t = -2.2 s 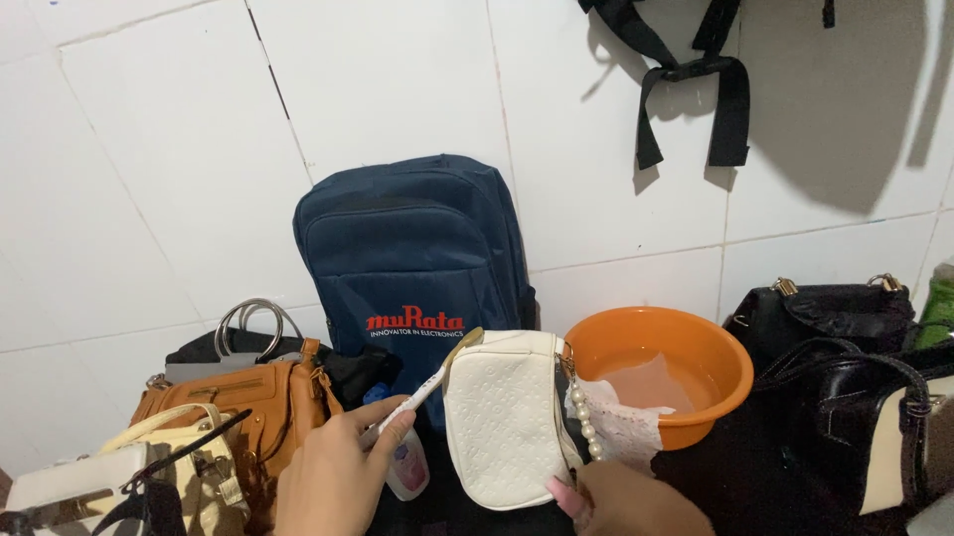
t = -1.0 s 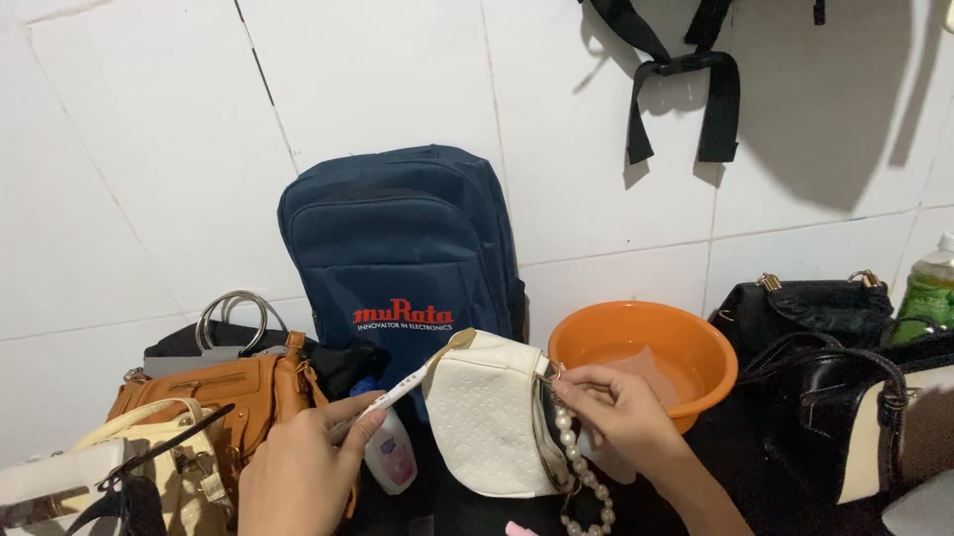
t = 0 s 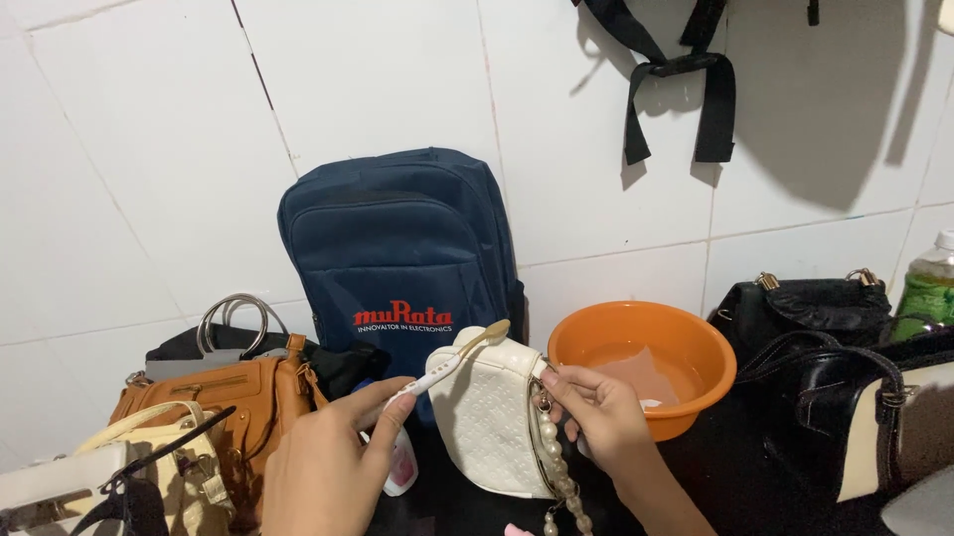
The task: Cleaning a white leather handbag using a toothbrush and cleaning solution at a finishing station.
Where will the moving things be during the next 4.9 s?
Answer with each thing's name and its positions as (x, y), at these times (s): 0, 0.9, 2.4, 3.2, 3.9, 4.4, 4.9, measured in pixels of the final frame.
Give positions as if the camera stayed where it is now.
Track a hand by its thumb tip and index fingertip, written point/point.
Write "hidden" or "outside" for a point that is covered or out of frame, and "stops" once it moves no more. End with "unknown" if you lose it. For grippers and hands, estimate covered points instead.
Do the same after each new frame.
white toothbrush: (441, 371) (413, 368) (436, 392) (428, 383) (392, 380) (436, 384) (407, 376)
left hand: (409, 391)/(413, 384) (385, 390)/(386, 387) (394, 415)/(412, 391) (387, 407)/(404, 384) (350, 407)/(367, 389) (403, 407)/(419, 389) (372, 400)/(387, 382)
right hand: (547, 375)/(536, 392) (555, 373)/(543, 378) stops

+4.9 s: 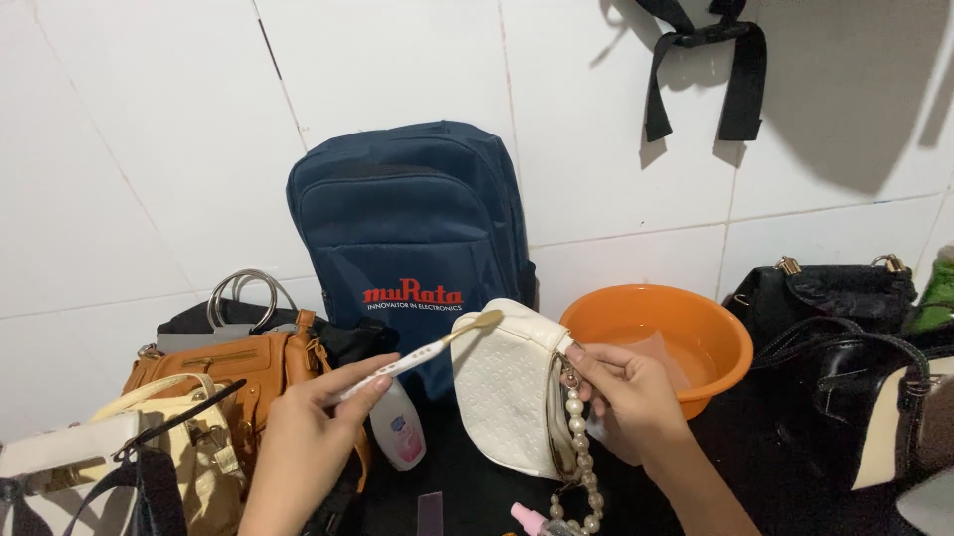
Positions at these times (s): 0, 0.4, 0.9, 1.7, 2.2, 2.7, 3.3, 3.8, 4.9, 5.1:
white toothbrush: (419, 356) (394, 350) (404, 355) (429, 356) (414, 343) (424, 351) (421, 356) (465, 366) (406, 352) (398, 350)
left hand: (383, 379)/(398, 361) (363, 375)/(375, 359) (377, 381)/(385, 371) (400, 379)/(407, 376) (391, 374)/(401, 365) (401, 380)/(410, 370) (400, 382)/(406, 373) (434, 391)/(452, 378) (384, 378)/(395, 358) (377, 374)/(390, 355)

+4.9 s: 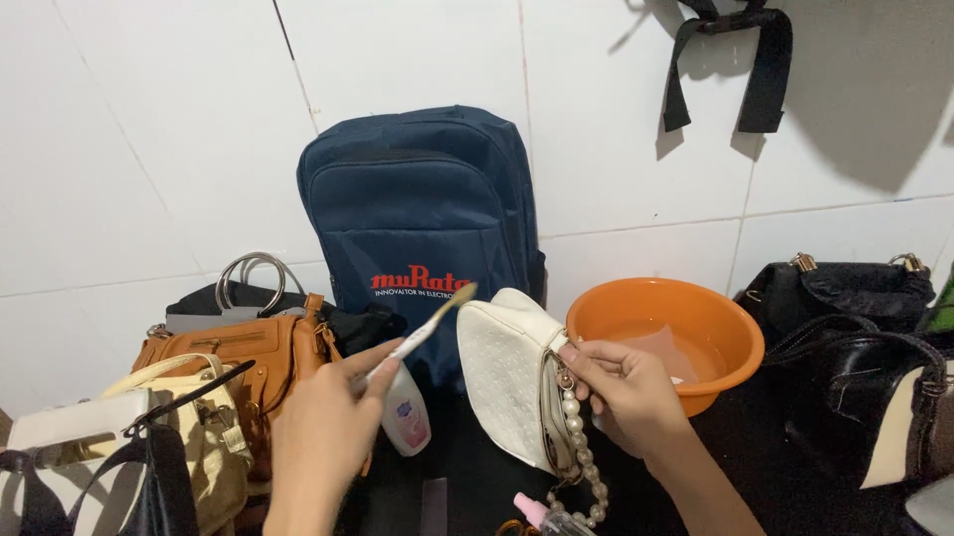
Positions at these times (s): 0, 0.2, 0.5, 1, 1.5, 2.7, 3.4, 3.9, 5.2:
white toothbrush: (416, 338) (408, 336) (479, 355) (399, 347) (458, 354) (388, 358) (409, 347) (429, 369) (408, 373)
white leather handbag with pearl strap: (517, 381) (515, 381) (517, 382) (513, 383) (514, 384) (503, 386) (498, 389) (499, 388) (484, 395)
left hand: (394, 364)/(404, 344) (387, 359)/(400, 341) (447, 371)/(469, 356) (379, 367)/(388, 349) (425, 374)/(449, 362) (361, 377)/(373, 369) (384, 376)/(393, 364) (392, 389)/(406, 378) (364, 390)/(385, 377)
right hand: (567, 354)/(558, 362) (565, 354)/(557, 359) (567, 354)/(558, 358) (561, 356)/(554, 367) (564, 355)/(555, 364) (547, 371)/(540, 374) (542, 373)/(537, 385) (544, 373)/(540, 385) (527, 394)/(526, 407)

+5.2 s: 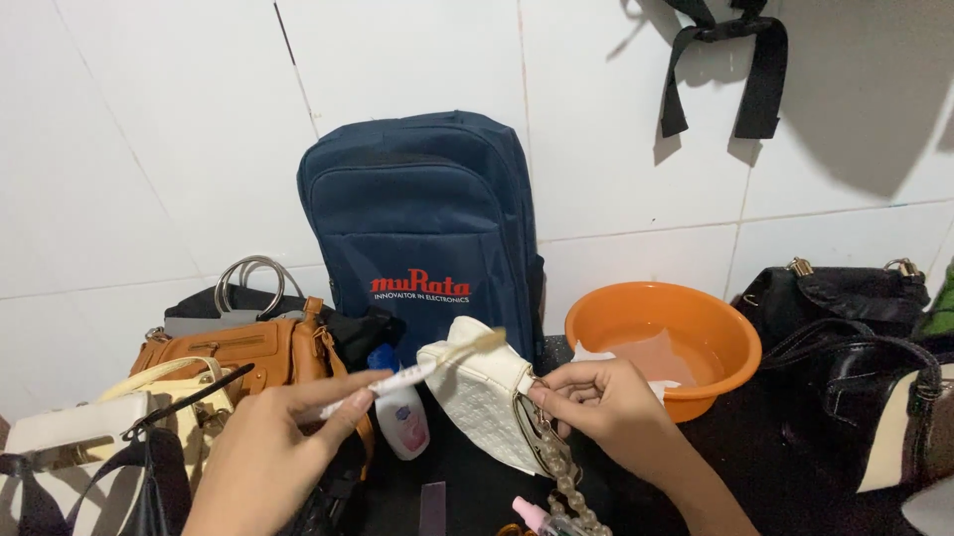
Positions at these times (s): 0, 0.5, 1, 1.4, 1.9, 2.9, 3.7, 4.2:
white toothbrush: (413, 375) (369, 351) (417, 364) (401, 349) (374, 365) (443, 348) (418, 338) (409, 345)
white leather handbag with pearl strap: (487, 398) (481, 399) (481, 403) (485, 397) (486, 396) (525, 383) stops
left hand: (370, 392)/(389, 379) (333, 381)/(353, 366) (389, 384)/(400, 372) (372, 375)/(385, 362) (354, 381)/(358, 380) (410, 374)/(421, 360) (395, 360)/(395, 356) (390, 363)/(391, 360)
right hand: (530, 396)/(530, 409) (527, 400)/(524, 411) (523, 400)/(521, 414) (533, 393)/(529, 405) (535, 391)/(532, 403) (568, 361)/(562, 367) stops

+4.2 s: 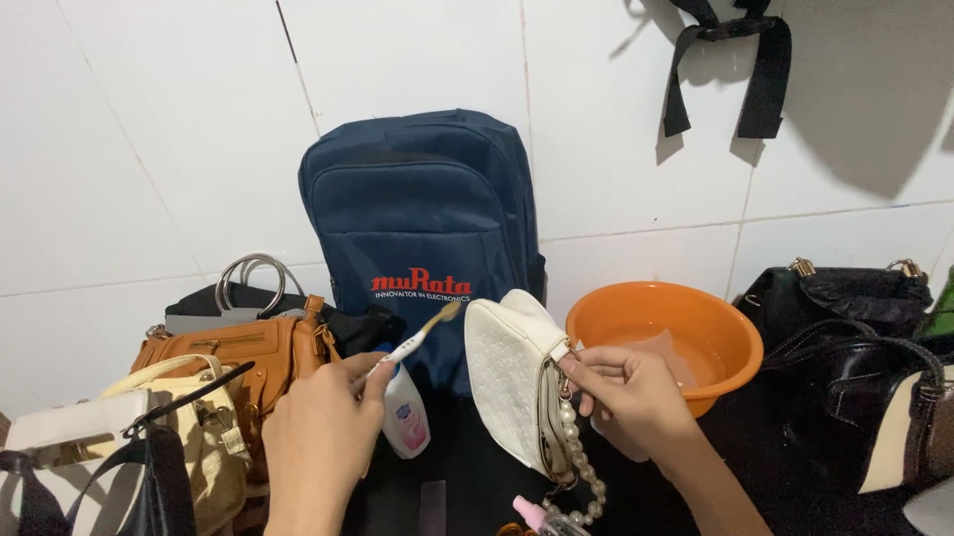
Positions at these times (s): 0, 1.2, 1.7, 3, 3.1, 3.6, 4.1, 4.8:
white toothbrush: (408, 345) (423, 325) (436, 340) (457, 351) (445, 345) (432, 344) (437, 340) (460, 347)
left hand: (390, 363)/(390, 360) (403, 348)/(410, 353) (410, 352)/(417, 357) (427, 369)/(442, 366) (420, 368)/(432, 361) (409, 369)/(416, 358) (421, 363)/(425, 355) (441, 362)/(449, 359)

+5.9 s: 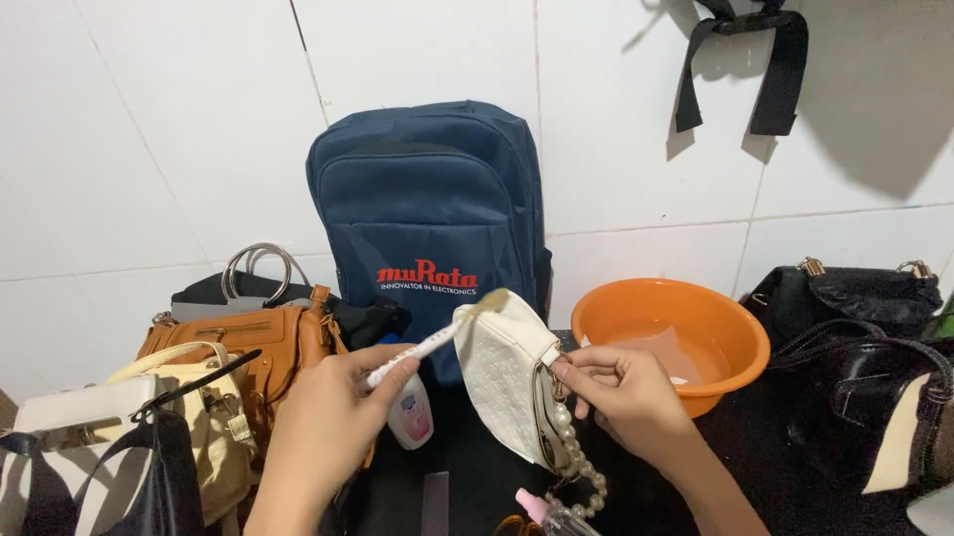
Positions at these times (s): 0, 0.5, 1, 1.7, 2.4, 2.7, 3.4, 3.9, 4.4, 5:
white toothbrush: (434, 341) (454, 343) (462, 345) (432, 339) (459, 352) (433, 341) (471, 347) (468, 346) (461, 343) (405, 338)
left hand: (414, 360)/(423, 356) (432, 362)/(444, 355) (437, 364)/(448, 362) (415, 359)/(418, 353) (436, 371)/(447, 365) (416, 360)/(422, 353) (447, 364)/(461, 361) (445, 362)/(454, 360) (438, 362)/(447, 361) (386, 358)/(386, 355)

